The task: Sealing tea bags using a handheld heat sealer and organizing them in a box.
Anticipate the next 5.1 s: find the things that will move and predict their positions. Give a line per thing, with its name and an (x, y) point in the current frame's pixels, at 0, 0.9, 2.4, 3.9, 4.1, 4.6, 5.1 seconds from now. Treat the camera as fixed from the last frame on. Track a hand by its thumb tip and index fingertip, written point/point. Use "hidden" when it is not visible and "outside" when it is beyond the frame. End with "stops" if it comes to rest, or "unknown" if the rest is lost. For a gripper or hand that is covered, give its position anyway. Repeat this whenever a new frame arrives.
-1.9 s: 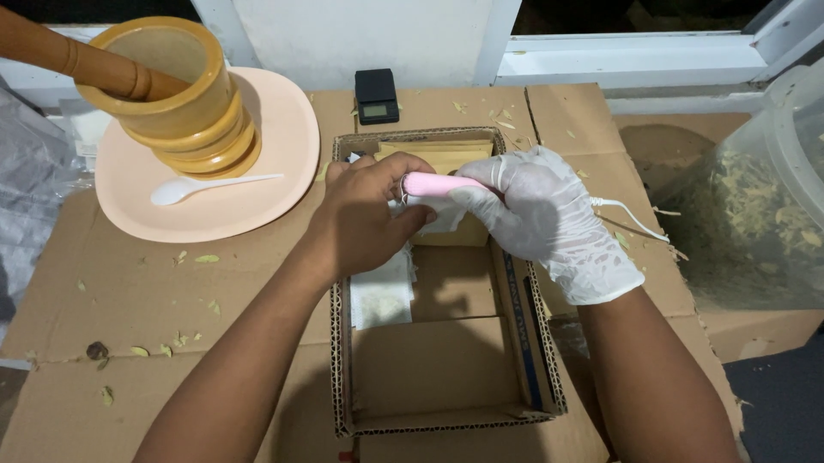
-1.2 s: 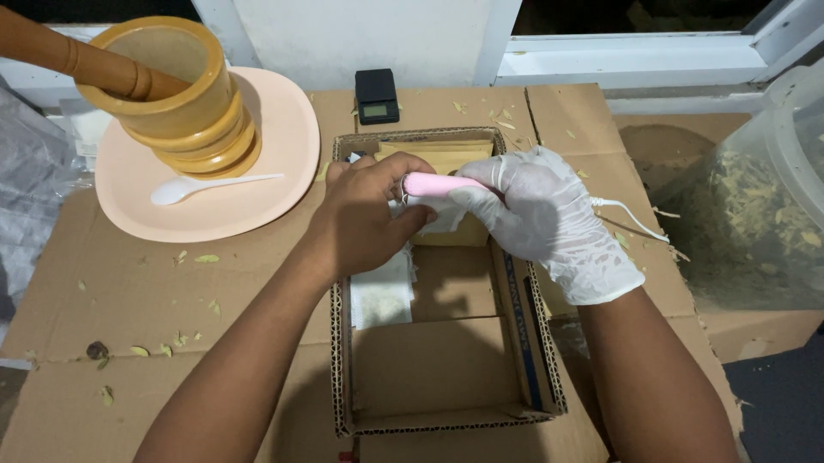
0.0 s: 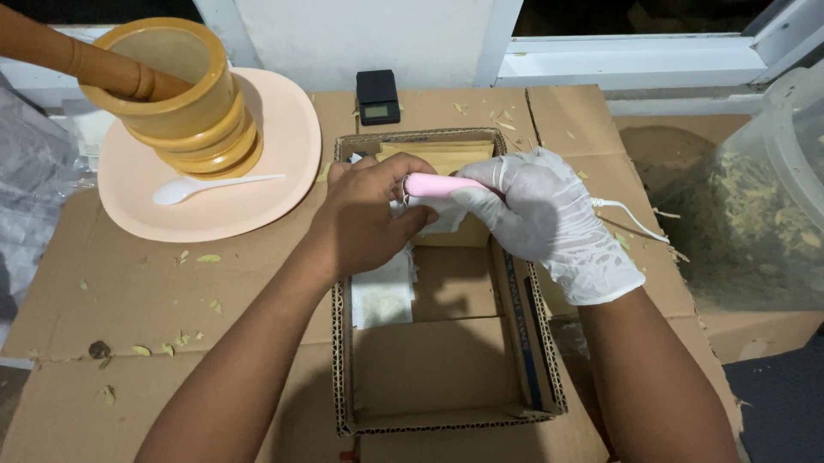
white tea bag: (440, 213) (440, 214) (447, 225) (447, 230) (448, 230) (448, 232) (444, 223)
left hand: (426, 213)/(432, 183) (427, 214)/(432, 182) (429, 222)/(426, 193) (433, 224)/(423, 199) (429, 229)/(424, 199) (429, 230)/(426, 186) (422, 220)/(421, 172)
right hand: (454, 187)/(454, 210) (455, 190)/(451, 208) (449, 197)/(467, 220) (456, 206)/(466, 213) (456, 209)/(462, 209) (454, 202)/(466, 224) (446, 205)/(465, 219)

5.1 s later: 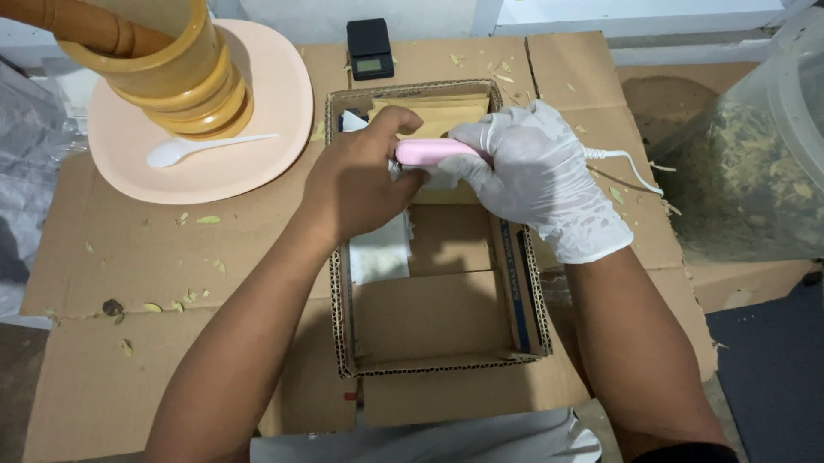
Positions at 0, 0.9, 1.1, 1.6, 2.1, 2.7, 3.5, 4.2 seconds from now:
pink handheld heat sealer: (457, 152) (496, 133) (497, 134) (496, 133) (502, 138) (640, 157) (646, 178) (643, 205)
white tea bag: (438, 177) (441, 176) (440, 180) (438, 185) (441, 196) stops
left hand: (417, 175)/(415, 127) (426, 176)/(420, 143) (421, 167)/(415, 157) (422, 161)/(414, 165) (427, 148)/(423, 120) (615, 209)/(632, 124) (570, 202)/(577, 158) (562, 160)/(578, 149)
right hand: (439, 159)/(459, 174) (480, 151)/(490, 112) (480, 152)/(489, 128) (483, 155)/(496, 113) (478, 166)/(499, 135) (599, 178)/(650, 187) (609, 183)/(617, 179) (582, 209)/(586, 192)

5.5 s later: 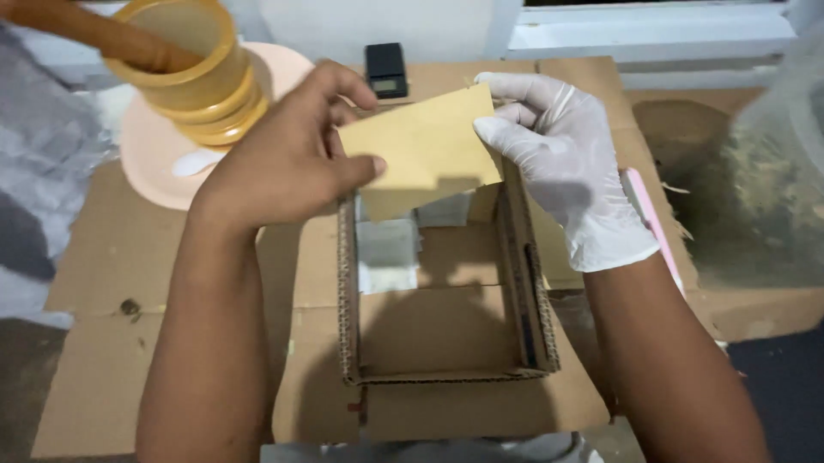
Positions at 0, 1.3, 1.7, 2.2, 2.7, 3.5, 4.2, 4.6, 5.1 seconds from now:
tan paper envelope: (420, 150) (429, 183) (410, 177) (448, 150) (444, 162) (447, 169) (436, 160) (439, 160) (439, 168)
left hand: (378, 162)/(369, 109) (442, 181)/(439, 145) (425, 166)/(414, 121) (450, 214)/(473, 110) (438, 214)/(459, 125) (462, 205)/(440, 130) (442, 194)/(430, 132) (441, 201)/(442, 130) (439, 217)/(447, 137)
right hand: (482, 123)/(478, 84) (461, 158)/(468, 94) (462, 154)/(485, 80) (474, 146)/(486, 104) (459, 154)/(460, 110) (475, 141)/(476, 148) (477, 139)/(463, 121) (464, 148)/(479, 90) (450, 160)/(466, 89)

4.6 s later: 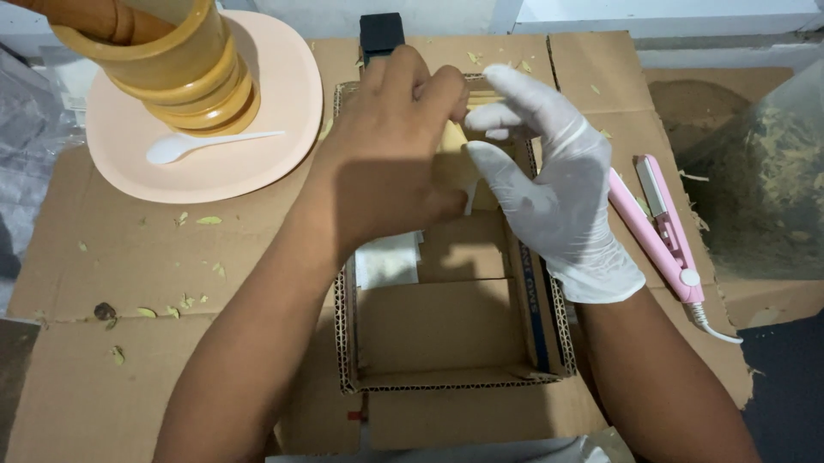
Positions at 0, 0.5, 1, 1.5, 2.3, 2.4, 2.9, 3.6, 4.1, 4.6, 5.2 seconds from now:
left hand: (447, 197)/(450, 117) (444, 215)/(456, 125) (448, 212)/(470, 105) (440, 213)/(472, 87) (434, 222)/(421, 107) (438, 223)/(418, 102) (436, 218)/(427, 119) (434, 220)/(411, 139) (442, 220)/(405, 146) (479, 238)/(434, 98) (461, 226)/(421, 127)
right hand: (478, 140)/(498, 71) (460, 152)/(481, 69) (471, 148)/(498, 59) (470, 148)/(503, 59) (492, 123)/(511, 60) (487, 126)/(512, 61) (451, 179)/(495, 62) (440, 183)/(473, 58) (445, 188)/(476, 63) (446, 178)/(475, 60) (451, 175)/(479, 57)

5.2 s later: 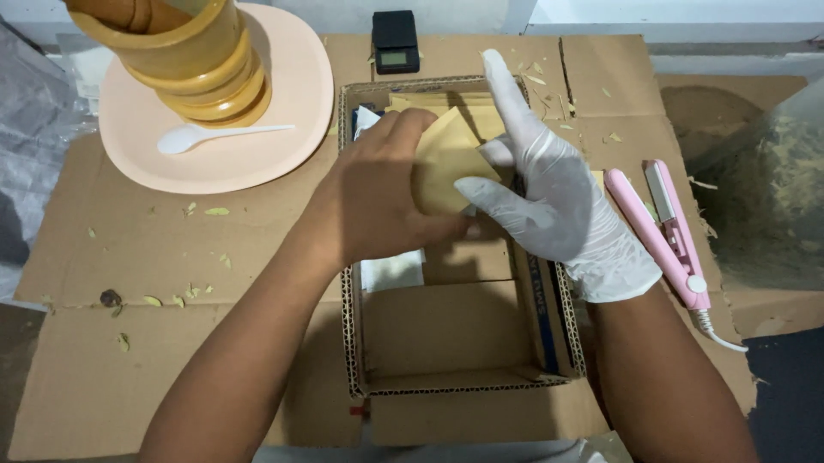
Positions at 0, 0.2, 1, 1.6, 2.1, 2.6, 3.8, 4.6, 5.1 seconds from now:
white tea bag: (466, 210) (466, 210) (466, 210) (466, 210) (466, 210) (480, 201) (478, 132) (516, 99) (512, 109)
left hand: (472, 225)/(434, 125) (479, 232)/(439, 131) (465, 213)/(429, 164) (477, 204)/(429, 149) (474, 213)/(427, 156) (473, 221)/(424, 156) (478, 221)/(426, 144) (482, 214)/(424, 139) (484, 214)/(423, 139)
right hand: (465, 173)/(497, 57) (460, 182)/(487, 67) (479, 149)/(511, 58) (491, 165)/(498, 74) (487, 169)/(479, 75) (497, 167)/(472, 84) (476, 128)/(475, 153) (537, 87)/(539, 41) (533, 96)/(549, 49)

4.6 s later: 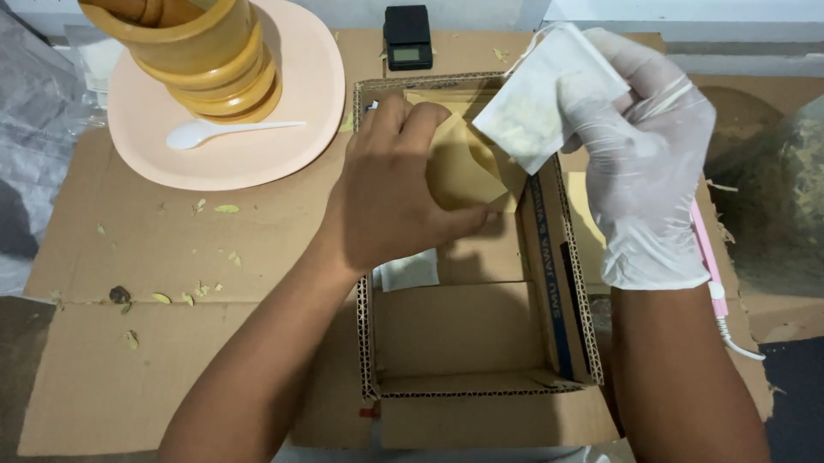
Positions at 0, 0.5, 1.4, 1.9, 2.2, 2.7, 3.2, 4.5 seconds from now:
white tea bag: (547, 98) (540, 107) (515, 107) (509, 111) (507, 111) (507, 111) (502, 115) (495, 121)
left hand: (503, 214)/(444, 137) (505, 215)/(443, 136) (502, 211)/(443, 110) (501, 209)/(441, 111) (497, 209)/(442, 114) (496, 202)/(439, 108) (491, 205)/(438, 108) (489, 205)/(439, 107)
right hand: (567, 84)/(569, 36) (560, 94)/(577, 45) (525, 109)/(558, 53) (495, 133)/(509, 65) (505, 141)/(533, 68) (489, 139)/(504, 76) (516, 127)/(543, 55) (500, 138)/(530, 68)

